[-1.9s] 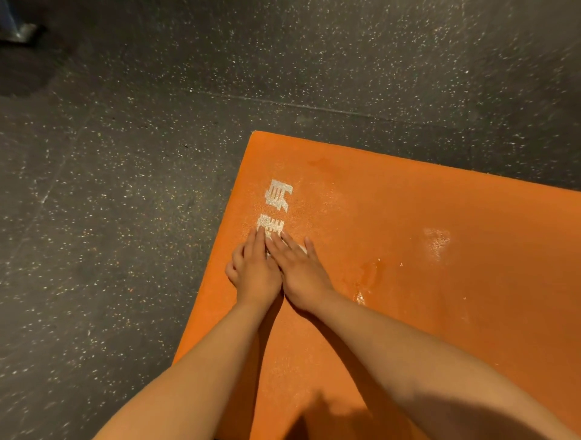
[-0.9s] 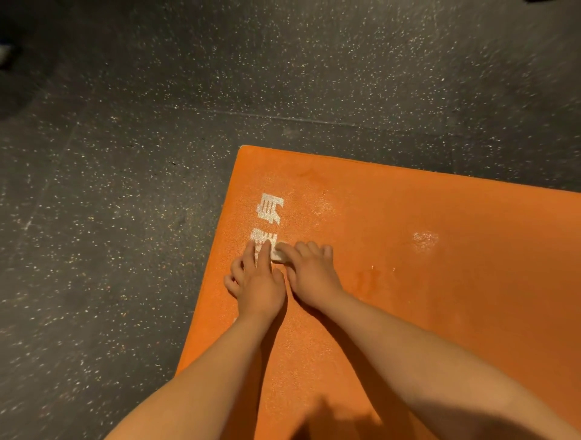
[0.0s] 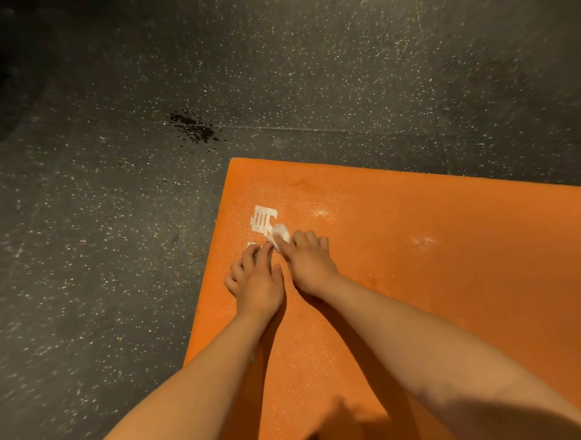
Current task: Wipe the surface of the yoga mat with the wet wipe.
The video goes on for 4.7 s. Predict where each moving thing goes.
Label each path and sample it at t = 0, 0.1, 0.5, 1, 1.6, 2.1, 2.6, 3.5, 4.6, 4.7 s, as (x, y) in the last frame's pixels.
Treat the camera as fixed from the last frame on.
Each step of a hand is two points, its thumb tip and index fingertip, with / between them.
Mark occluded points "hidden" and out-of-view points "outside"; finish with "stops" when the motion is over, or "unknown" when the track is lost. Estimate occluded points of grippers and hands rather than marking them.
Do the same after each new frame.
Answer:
white wet wipe: (281, 237) (310, 217) (301, 197) (314, 173) (278, 166) (267, 199) (262, 286) (274, 414) (288, 424) (265, 417)
orange yoga mat: (413, 318) (413, 318) (413, 318) (413, 318) (413, 318) (413, 318) (413, 318) (413, 318) (413, 318) (414, 294)
left hand: (275, 263)/(268, 242) (274, 260)/(266, 236) (274, 235)/(265, 212) (270, 214)/(258, 192) (269, 214)/(255, 194) (268, 227)/(254, 202) (262, 327)/(251, 299) outside outside/(229, 438) outside/(205, 426)
right hand: (291, 254)/(275, 228) (322, 238)/(310, 208) (312, 216)/(303, 187) (321, 192)/(318, 164) (286, 185)/(277, 159) (273, 216)/(260, 192) (279, 311)/(256, 281) (306, 435)/(266, 402) outside/(283, 410) outside/(261, 403)

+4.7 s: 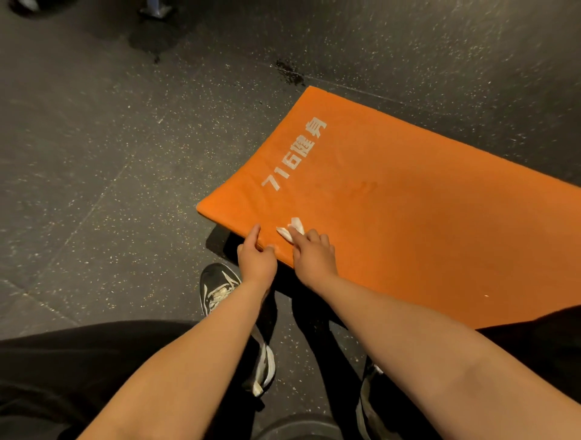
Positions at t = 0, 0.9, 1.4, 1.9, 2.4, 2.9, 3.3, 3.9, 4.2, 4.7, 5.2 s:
white wet wipe: (292, 230) (282, 245) (287, 247) (289, 250) (297, 256) (290, 263) (282, 259) (302, 251) (300, 241) (313, 242) (306, 236)
left hand: (269, 245)/(257, 224) (277, 256)/(276, 238) (289, 257)/(291, 246) (291, 257)/(294, 254) (301, 270)/(306, 247) (298, 277)/(297, 253) (287, 268)/(281, 245) (296, 254)/(299, 246) (300, 250)/(296, 231) (312, 251)/(316, 232) (303, 245)/(304, 225)
right hand: (298, 244)/(292, 225) (299, 263)/(296, 242) (311, 263)/(310, 240) (312, 263)/(314, 240) (318, 266)/(318, 246) (314, 273)/(315, 250) (312, 272)/(312, 250) (317, 254)/(322, 240) (323, 252)/(323, 239) (327, 255)/(328, 241) (331, 259)/(329, 237)

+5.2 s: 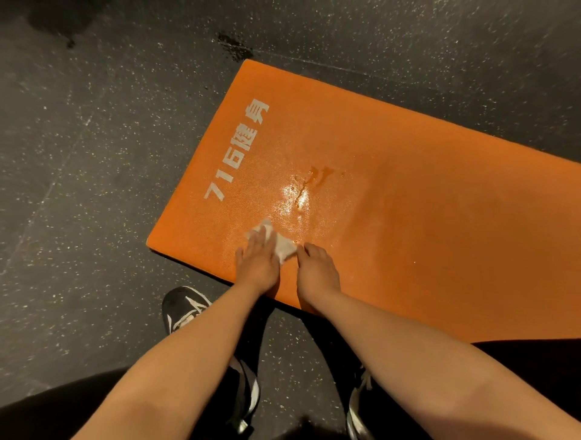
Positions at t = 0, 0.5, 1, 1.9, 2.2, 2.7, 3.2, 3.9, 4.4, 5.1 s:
white wet wipe: (275, 241) (281, 239) (273, 259) (269, 284) (280, 263) (301, 271) (321, 256) (310, 266) (292, 245) (293, 207)
left hand: (273, 253)/(272, 230) (286, 252)/(283, 228) (279, 272)/(274, 247) (270, 302)/(272, 277) (274, 264)/(278, 274) (301, 255)/(302, 260) (308, 252)/(295, 233) (297, 245)/(299, 255) (284, 235)/(287, 234) (268, 234)/(264, 211)
right hand: (305, 264)/(301, 240) (312, 266)/(308, 243) (301, 278)/(300, 258) (291, 297)/(286, 275) (293, 278)/(295, 261) (306, 268)/(312, 259) (339, 258)/(328, 244) (322, 253)/(322, 253) (305, 248)/(297, 239) (283, 228)/(284, 205)

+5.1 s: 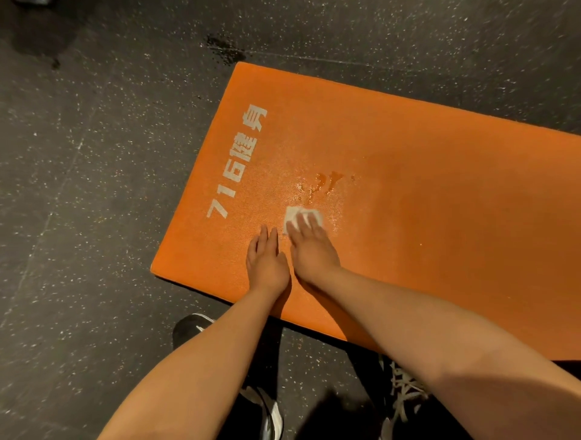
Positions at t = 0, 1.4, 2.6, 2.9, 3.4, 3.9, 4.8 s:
white wet wipe: (302, 220) (299, 219) (324, 168) (291, 194) (288, 175) (290, 177) (281, 264)
left hand: (278, 251)/(272, 226) (273, 264)/(270, 239) (284, 228)/(275, 204) (284, 227)/(277, 204) (281, 203)/(276, 181) (277, 210)/(272, 182) (263, 300)/(261, 272)
right hand: (293, 243)/(292, 217) (295, 250)/(290, 231) (314, 195)/(316, 172) (290, 224)/(284, 203) (292, 199)/(287, 175) (287, 203)/(282, 183) (281, 293)/(274, 268)

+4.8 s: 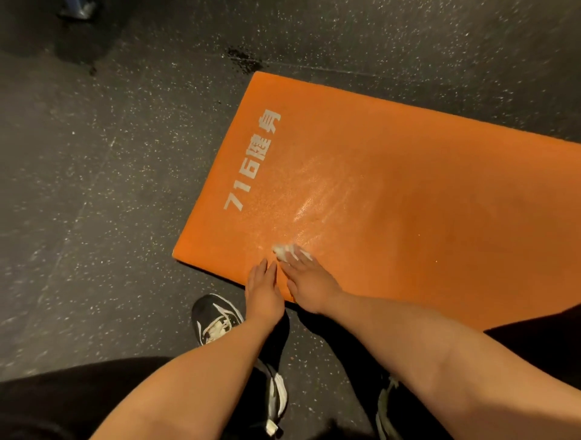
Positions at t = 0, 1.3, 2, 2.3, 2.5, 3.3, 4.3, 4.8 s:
white wet wipe: (290, 252) (291, 239) (332, 189) (318, 194) (363, 177) (356, 136) (377, 117) (376, 104)
left hand: (272, 284)/(271, 259) (276, 270)/(271, 251) (294, 233)/(286, 212) (295, 220)/(289, 202) (301, 206)/(296, 185) (304, 172)/(301, 152) (309, 153)/(306, 138) (316, 134)/(313, 117)
right hand: (289, 278)/(283, 256) (285, 267)/(281, 242) (316, 215)/(322, 191) (311, 218)/(310, 193) (335, 193)/(352, 173) (334, 159)/(347, 140) (352, 134)/(373, 123) (353, 121)/(369, 108)

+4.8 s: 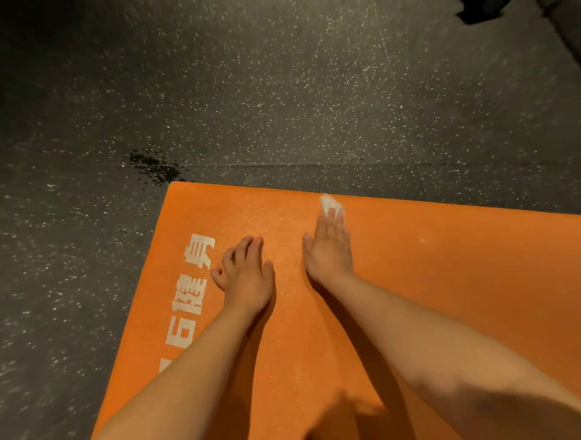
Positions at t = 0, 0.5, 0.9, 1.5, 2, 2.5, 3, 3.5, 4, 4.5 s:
white wet wipe: (332, 208) (299, 189) (267, 216) (276, 352) outside outside outside outside outside outside
orange yoga mat: (350, 345) (350, 345) (350, 345) (350, 345) (350, 345) (350, 345) (393, 339) (369, 342) (389, 355) (389, 355)
left hand: (267, 260)/(257, 236) (272, 247)/(258, 220) (272, 251)/(248, 222) (272, 394)/(256, 355) outside outside outside outside outside outside
right hand: (310, 232)/(325, 211) (285, 212)/(294, 188) (272, 243)/(262, 221) (286, 386)/(269, 354) outside outside outside outside outside outside

